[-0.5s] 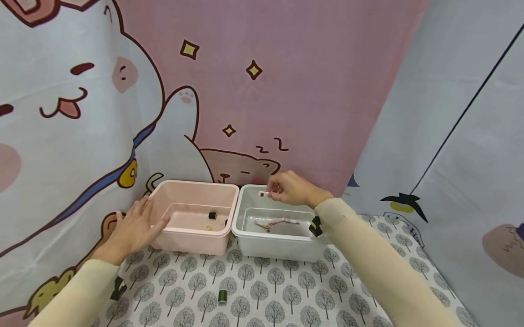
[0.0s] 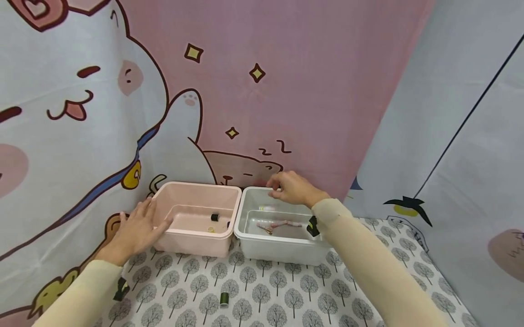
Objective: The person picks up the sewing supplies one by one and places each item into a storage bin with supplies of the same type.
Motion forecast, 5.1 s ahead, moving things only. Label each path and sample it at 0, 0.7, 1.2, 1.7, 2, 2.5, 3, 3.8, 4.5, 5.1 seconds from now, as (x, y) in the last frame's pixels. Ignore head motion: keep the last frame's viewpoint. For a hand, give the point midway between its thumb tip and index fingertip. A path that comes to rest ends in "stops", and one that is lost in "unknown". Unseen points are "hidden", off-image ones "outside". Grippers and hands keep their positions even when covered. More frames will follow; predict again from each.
right hand: (274, 192) (277, 197) (275, 203) (272, 213) (271, 221) (268, 232) (264, 242) (252, 265) (237, 288) (228, 300)

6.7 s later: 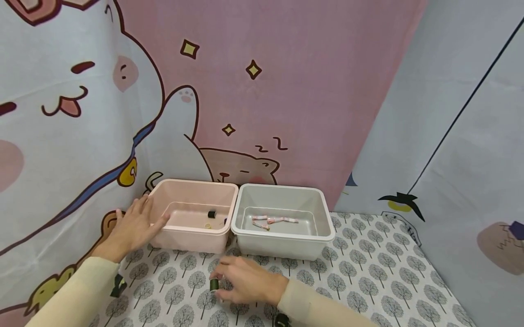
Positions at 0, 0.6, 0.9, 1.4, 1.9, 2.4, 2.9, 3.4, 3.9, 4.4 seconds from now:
dark green thread spool: (215, 284) (208, 268) (208, 257) (203, 230) (212, 201) (213, 189) (219, 193) hidden hidden hidden
right hand: (218, 288) (212, 272) (211, 261) (208, 233) (215, 203) (217, 191) (221, 188) (223, 190) (227, 194) (240, 197)

